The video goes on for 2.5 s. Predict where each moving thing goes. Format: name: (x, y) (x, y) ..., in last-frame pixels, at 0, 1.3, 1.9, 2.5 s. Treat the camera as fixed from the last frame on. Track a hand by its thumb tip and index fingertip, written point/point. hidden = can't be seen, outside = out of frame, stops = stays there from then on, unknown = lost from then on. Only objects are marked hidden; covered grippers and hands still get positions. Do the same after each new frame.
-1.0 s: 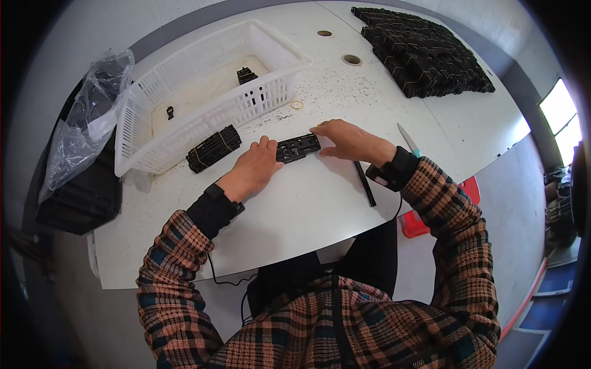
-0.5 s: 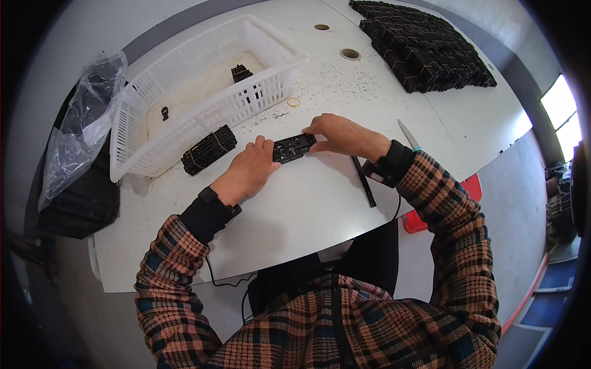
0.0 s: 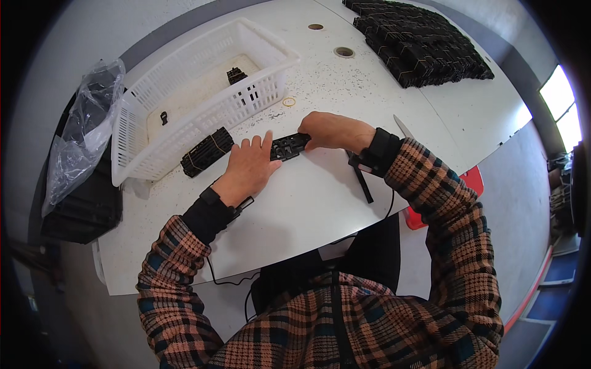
left hand: (275, 166)/(266, 140) (283, 161)/(275, 142) (272, 165)/(266, 129) (217, 194)/(207, 166)
right hand: (310, 149)/(310, 139) (306, 150)/(308, 141) (307, 149)/(305, 136) (317, 145)/(303, 113)

